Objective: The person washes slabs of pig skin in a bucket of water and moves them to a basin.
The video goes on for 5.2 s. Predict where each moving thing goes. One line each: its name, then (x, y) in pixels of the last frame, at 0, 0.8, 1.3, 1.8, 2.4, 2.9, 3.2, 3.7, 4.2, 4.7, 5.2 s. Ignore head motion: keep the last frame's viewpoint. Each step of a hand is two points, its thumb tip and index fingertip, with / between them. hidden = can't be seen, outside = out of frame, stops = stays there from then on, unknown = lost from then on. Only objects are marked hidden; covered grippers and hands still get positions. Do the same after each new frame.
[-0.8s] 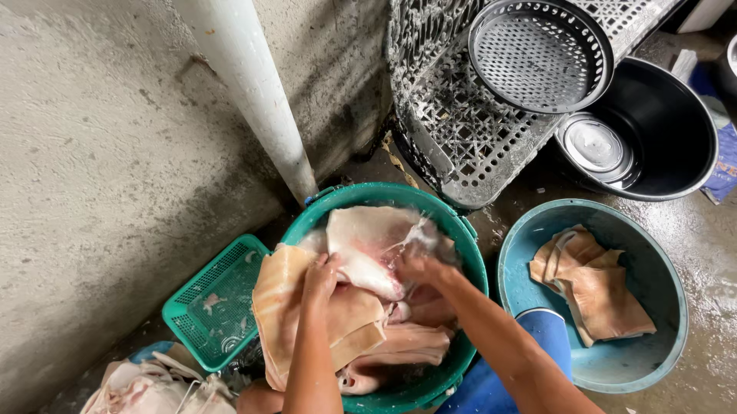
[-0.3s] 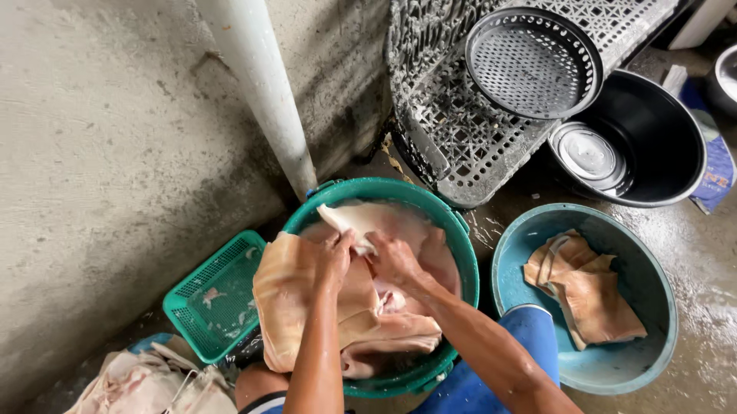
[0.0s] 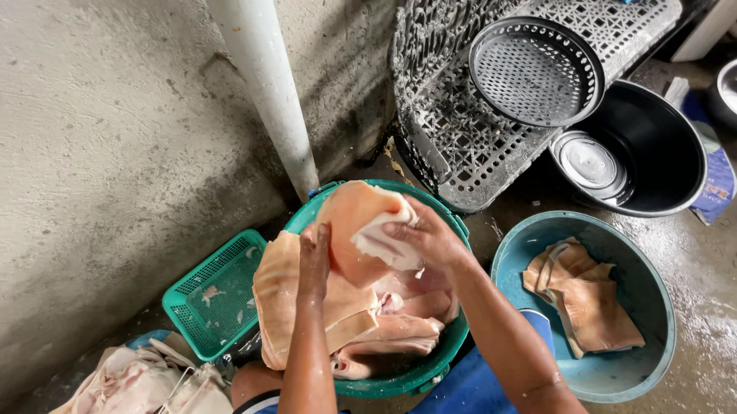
stack of pig skin slabs: (297, 301) (297, 301) (297, 301) (303, 298) (314, 292) (336, 258) (367, 242) (381, 250) (377, 250) (388, 249) (474, 231)
single pale pig skin slab: (366, 230) (380, 244) (366, 250) (325, 286) hidden hidden hidden hidden hidden hidden hidden
left hand: (322, 227)/(317, 223) (362, 265)/(351, 253) (360, 239)/(341, 229) (275, 296)/(269, 296) (292, 290)/(270, 288) (306, 271)/(296, 251) (332, 273)/(316, 252) (338, 276)/(324, 249) (334, 272)/(317, 246) (340, 269)/(327, 244) (409, 242)/(407, 217)
right hand: (386, 226)/(380, 202) (365, 252)/(359, 229) (378, 242)/(388, 225) (346, 264)/(381, 235) (340, 271)/(355, 243) (365, 251)/(364, 236) (408, 242)/(410, 226) (423, 257)/(426, 242) (421, 255)/(428, 237) (424, 261)/(437, 247) (489, 271)/(502, 260)

